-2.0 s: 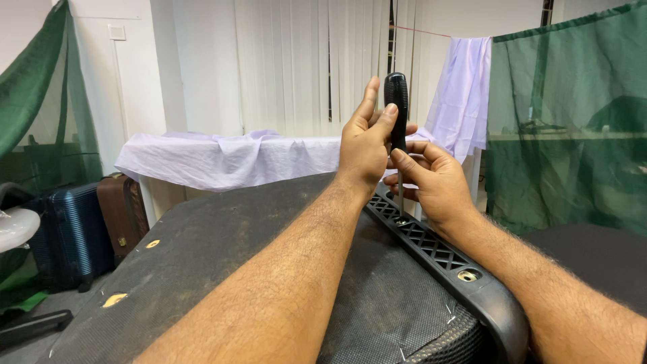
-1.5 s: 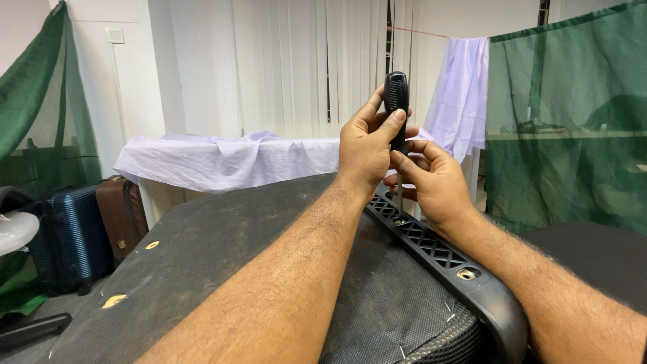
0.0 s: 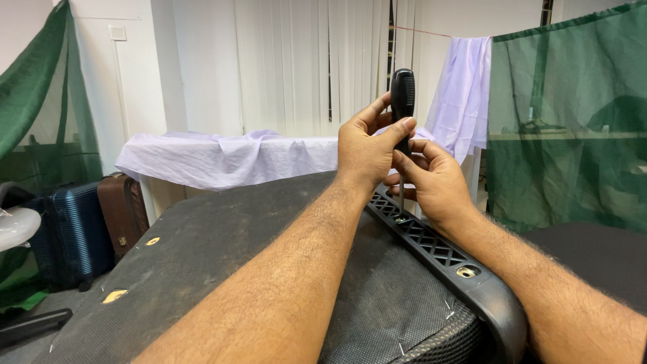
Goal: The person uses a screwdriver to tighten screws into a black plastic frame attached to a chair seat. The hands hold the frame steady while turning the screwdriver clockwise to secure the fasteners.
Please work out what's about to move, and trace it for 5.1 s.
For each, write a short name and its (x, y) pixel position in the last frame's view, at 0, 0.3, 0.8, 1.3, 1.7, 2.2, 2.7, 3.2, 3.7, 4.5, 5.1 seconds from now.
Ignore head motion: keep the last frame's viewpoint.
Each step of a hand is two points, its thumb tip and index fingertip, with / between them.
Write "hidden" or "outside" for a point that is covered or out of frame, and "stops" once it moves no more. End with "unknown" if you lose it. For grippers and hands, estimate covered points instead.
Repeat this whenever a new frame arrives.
left hand: (409, 121)/(395, 92) (402, 119)/(393, 95) (400, 116)/(388, 88) (398, 117)/(378, 86) (400, 117)/(385, 88) (396, 117)/(381, 83) (390, 119)/(373, 88) (398, 123)/(379, 92) (401, 123)/(379, 94) (393, 136)/(397, 117) (398, 136)/(396, 117)
right hand: (396, 153)/(394, 150) (400, 150)/(393, 149) (406, 149)/(392, 152) (408, 146)/(392, 153) (409, 144)/(394, 152) (409, 144)/(392, 155) (404, 148)/(391, 155) (404, 148)/(389, 156) (401, 151)/(389, 155) (401, 151)/(387, 165) (405, 148)/(387, 162)

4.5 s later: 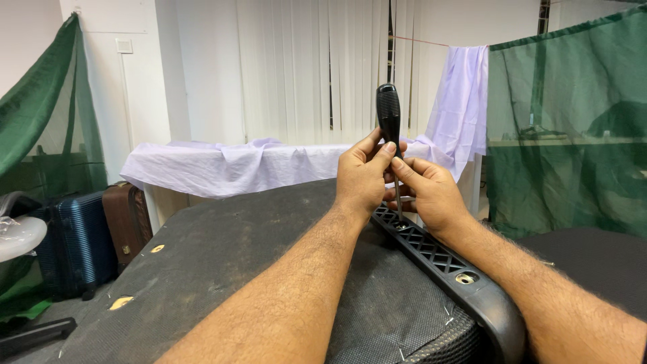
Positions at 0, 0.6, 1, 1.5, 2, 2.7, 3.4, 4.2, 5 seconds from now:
left hand: (392, 145)/(396, 126) (396, 145)/(395, 126) (397, 145)/(397, 131) (397, 140)/(393, 122) (398, 135)/(386, 105) (400, 135)/(388, 110) (399, 133)/(386, 109) (397, 126)/(375, 98) (392, 126)/(378, 101)
right hand: (400, 159)/(387, 172) (404, 157)/(387, 170) (404, 157)/(392, 162) stops

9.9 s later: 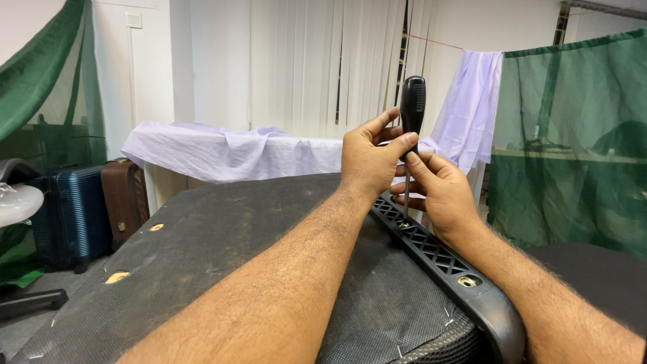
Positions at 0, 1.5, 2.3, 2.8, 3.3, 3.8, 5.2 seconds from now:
left hand: (411, 138)/(398, 109) (411, 134)/(396, 110) (407, 138)/(398, 114) (404, 139)/(401, 112) (410, 137)/(410, 116) (404, 134)/(393, 105) (409, 138)/(409, 119)

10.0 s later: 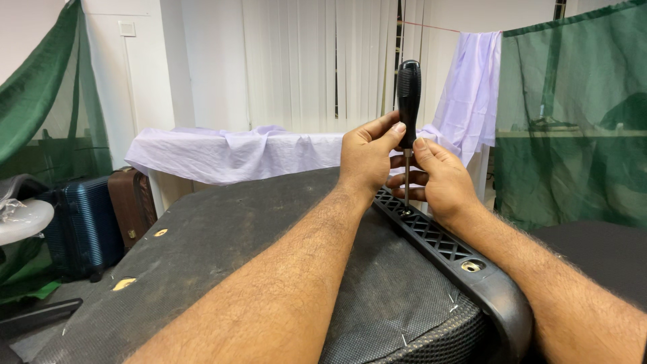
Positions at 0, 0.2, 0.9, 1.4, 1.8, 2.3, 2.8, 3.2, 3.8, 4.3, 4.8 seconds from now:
left hand: (402, 127)/(404, 113) (402, 128)/(402, 114) (404, 129)/(403, 115) (403, 131)/(405, 115) (402, 128)/(403, 115) (403, 129)/(403, 114) (403, 129)/(403, 117) (403, 129)/(407, 116) (400, 113)/(390, 81) (398, 105)/(381, 81) (409, 104)/(387, 77)
right hand: (421, 140)/(398, 151) (422, 139)/(397, 150) (421, 139)/(398, 153) (420, 139)/(397, 151) (420, 139)/(397, 151) (422, 140)/(398, 153) (417, 141)/(397, 152) (422, 139)/(396, 156) (416, 142)/(395, 152) (410, 146)/(405, 138) (407, 148)/(405, 137)

